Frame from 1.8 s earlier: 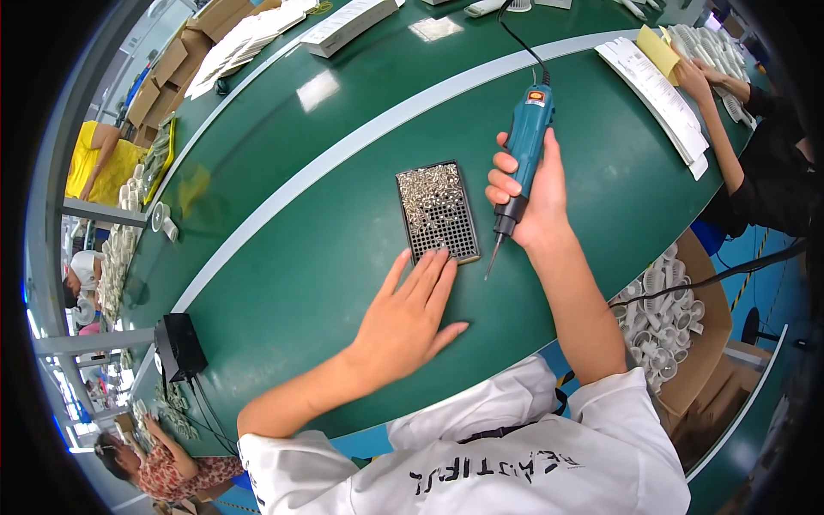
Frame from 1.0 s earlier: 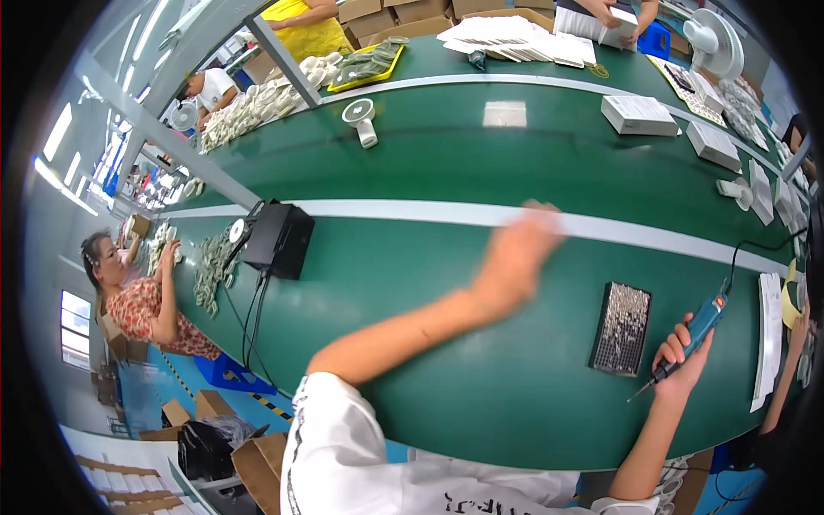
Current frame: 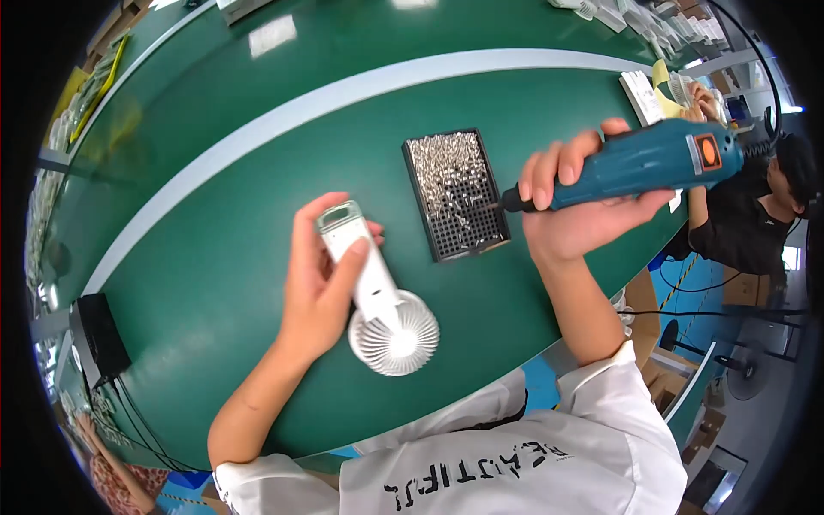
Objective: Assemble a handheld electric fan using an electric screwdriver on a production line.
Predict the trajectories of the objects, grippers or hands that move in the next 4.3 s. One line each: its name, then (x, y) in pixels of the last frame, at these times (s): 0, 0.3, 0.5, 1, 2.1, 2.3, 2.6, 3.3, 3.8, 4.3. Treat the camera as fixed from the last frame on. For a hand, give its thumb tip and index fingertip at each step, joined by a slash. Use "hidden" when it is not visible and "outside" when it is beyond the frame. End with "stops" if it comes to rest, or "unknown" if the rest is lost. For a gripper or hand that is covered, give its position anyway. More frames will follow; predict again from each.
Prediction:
teal electric screwdriver: (627, 166) (607, 149) (627, 170) (613, 178) (505, 110) (610, 137) (603, 149) (610, 171) (589, 160) (505, 108)
white handheld fan: (379, 296) (415, 296) (413, 293) (413, 295) (413, 293) (411, 293) (412, 294) (410, 300) (410, 300) (415, 295)
left hand: (362, 243)/(347, 199) (398, 254)/(384, 208) (411, 264)/(402, 224) (427, 285)/(431, 274) (412, 245)/(399, 220) (409, 246)/(396, 229) (409, 244)/(396, 226) (435, 274)/(418, 270) (437, 285)/(420, 278) (402, 246)/(389, 221)
right hand: (675, 194)/(603, 115) (658, 177)/(572, 105) (683, 197)/(601, 111) (675, 192)/(577, 114) (574, 166)/(404, 114) (664, 188)/(538, 88) (652, 189)/(552, 105) (676, 191)/(561, 108) (659, 177)/(538, 112) (591, 187)/(397, 101)

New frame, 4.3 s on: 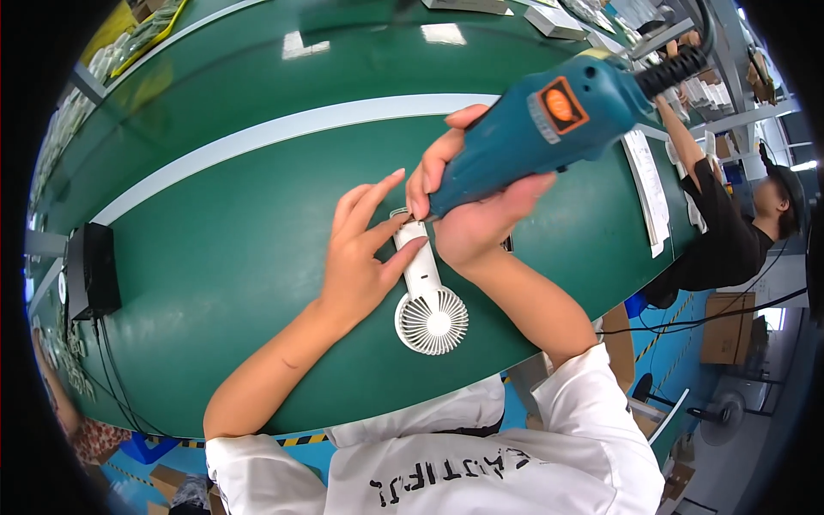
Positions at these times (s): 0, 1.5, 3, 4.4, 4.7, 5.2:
teal electric screwdriver: (528, 135) (578, 186) (576, 180) (562, 181) stops
white handheld fan: (424, 283) (417, 25) (465, 24) stops
left hand: (415, 244)/(408, 220) (401, 73)/(434, 62) unknown
right hand: (579, 189)/(449, 118) (603, 195)/(553, 174) (596, 175)/(554, 161) (576, 167)/(550, 160) stops

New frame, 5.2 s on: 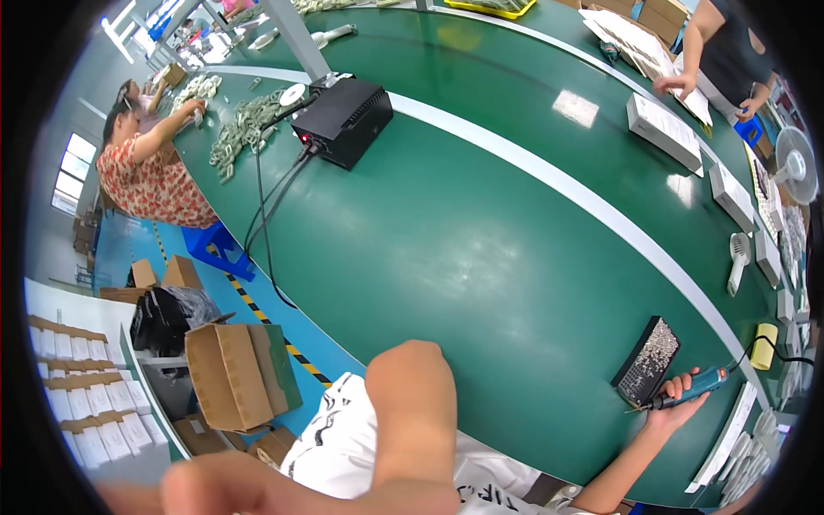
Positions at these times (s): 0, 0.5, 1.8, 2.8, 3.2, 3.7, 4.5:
teal electric screwdriver: (688, 389) (686, 388) (683, 388) (686, 392) (683, 384) (680, 395) (717, 396)
white handheld fan: (333, 35) (333, 35) (333, 35) (333, 35) (333, 35) (467, 34) (579, 375)
left hand: outside/(561, 500) outside/(456, 512) outside outside (493, 84)/(473, 70) (407, 43)/(393, 35) (604, 339)/(612, 317)
right hand: (703, 388)/(694, 370) (703, 385)/(693, 367) (700, 390)/(690, 370) (702, 391)/(692, 371) (698, 389)/(687, 369) (693, 401)/(681, 379) (720, 428)/(724, 367)

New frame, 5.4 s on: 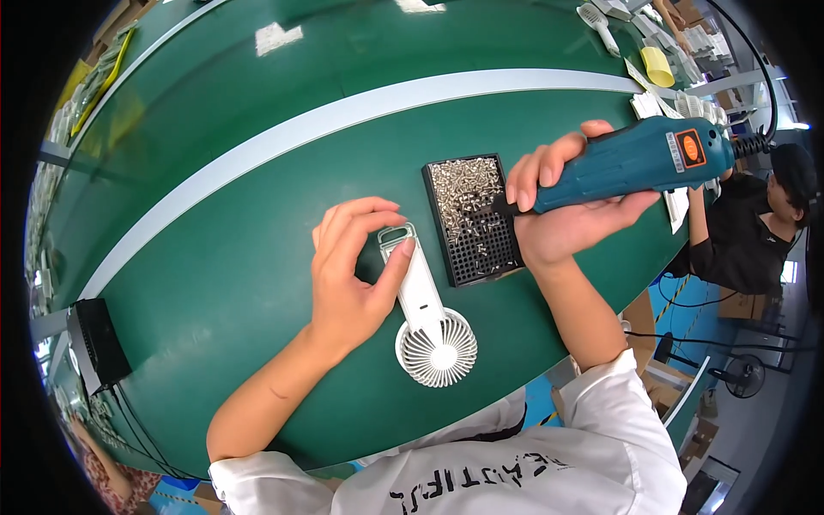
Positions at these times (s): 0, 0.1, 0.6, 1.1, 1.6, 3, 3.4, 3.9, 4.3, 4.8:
teal electric screwdriver: (618, 165) (619, 162) (641, 180) (613, 192) (597, 171) (575, 163) (512, 123) (640, 155) (617, 157) (633, 185)
left hand: (408, 246)/(399, 225) (403, 243)/(398, 226) (412, 257)/(409, 239) (444, 292)/(435, 280) (434, 290)/(416, 288) (424, 258)/(416, 234) (424, 258)/(408, 242) (422, 256)/(406, 244) (423, 255)/(408, 242) (444, 280)/(436, 264)
right hand: (666, 205)/(584, 120) (670, 208)/(585, 119) (692, 211)/(614, 121) (675, 207)/(577, 124) (662, 187)/(548, 114) (633, 218)/(482, 132) (582, 210)/(406, 140) (688, 204)/(580, 107) (664, 201)/(564, 117) (693, 213)/(601, 122)

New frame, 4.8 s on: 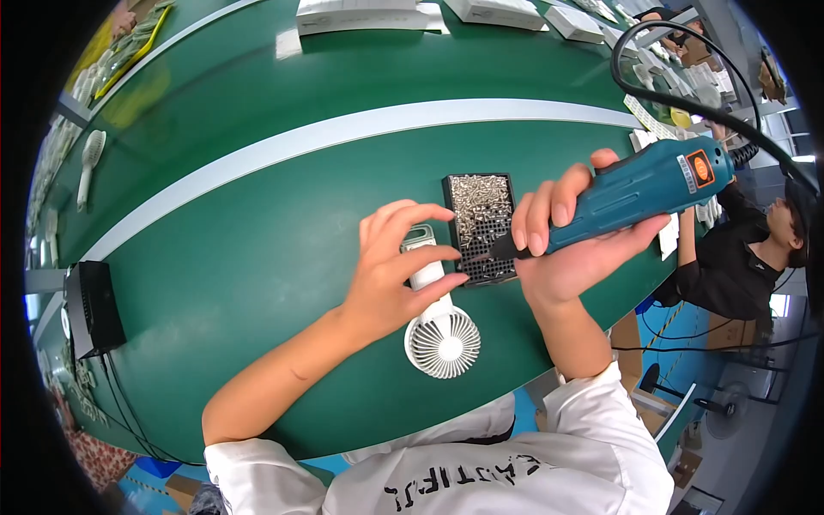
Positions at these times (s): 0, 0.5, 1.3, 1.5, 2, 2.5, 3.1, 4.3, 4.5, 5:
teal electric screwdriver: (621, 197) (610, 198) (536, 168) (518, 157) (501, 152) (636, 161) (602, 212) (637, 227) (601, 221) (594, 213)
white handheld fan: (434, 306) (432, 307) (434, 306) (432, 304) (432, 302) (434, 304) (366, 203) (458, 45) stops
white handheld fan: (90, 165) (90, 165) (90, 165) (90, 165) (90, 165) (90, 165) (90, 165) (394, 322) (396, 347) (401, 321)
left hand: (453, 277)/(448, 261) (450, 279)/(446, 272) (423, 265)/(416, 242) (419, 264)/(409, 243) (416, 260)/(400, 249) (432, 264)/(398, 219) (278, 150)/(283, 147) (296, 270)/(320, 255) (353, 283)/(372, 272) (395, 296)/(392, 270)
right hand: (671, 221)/(597, 145) (661, 227)/(579, 154) (582, 227)/(454, 144) (570, 221)/(437, 142) (550, 216)/(422, 147) (677, 212)/(552, 123) (628, 229)/(573, 199) (666, 244)/(625, 189) (637, 249)/(578, 176) (643, 234)/(563, 165)

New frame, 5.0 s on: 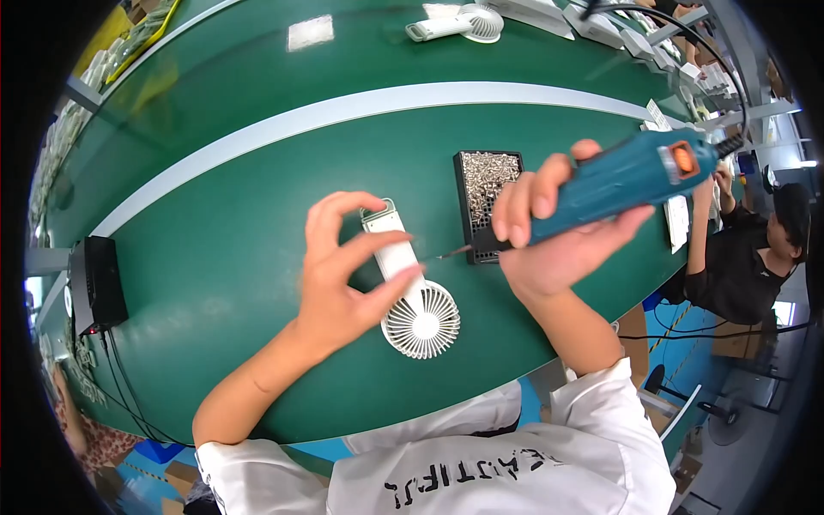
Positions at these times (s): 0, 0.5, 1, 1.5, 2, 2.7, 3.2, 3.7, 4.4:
teal electric screwdriver: (605, 187) (592, 169) (588, 148) (511, 114) (617, 152) (630, 167) (634, 179) (617, 165) (551, 168)
white handheld fan: (408, 283) (391, 286) (390, 283) (391, 284) (423, 299) (426, 302) (417, 303) (458, 302) (408, 313)
left hand: (402, 272)/(400, 244) (429, 285)/(423, 274) (417, 254)/(412, 237) (407, 236)/(398, 217) (427, 252)/(420, 235) (421, 248)/(416, 234) (428, 266)/(422, 240) (449, 283)/(445, 274) (408, 261)/(401, 244)
right hand: (654, 210)/(573, 137) (656, 191)/(556, 112) (653, 194)/(519, 95) (566, 170)/(412, 113) (666, 186)/(581, 111) (673, 197)/(596, 124) (685, 209)/(608, 130) (664, 198)/(542, 132) (612, 226)/(438, 131)

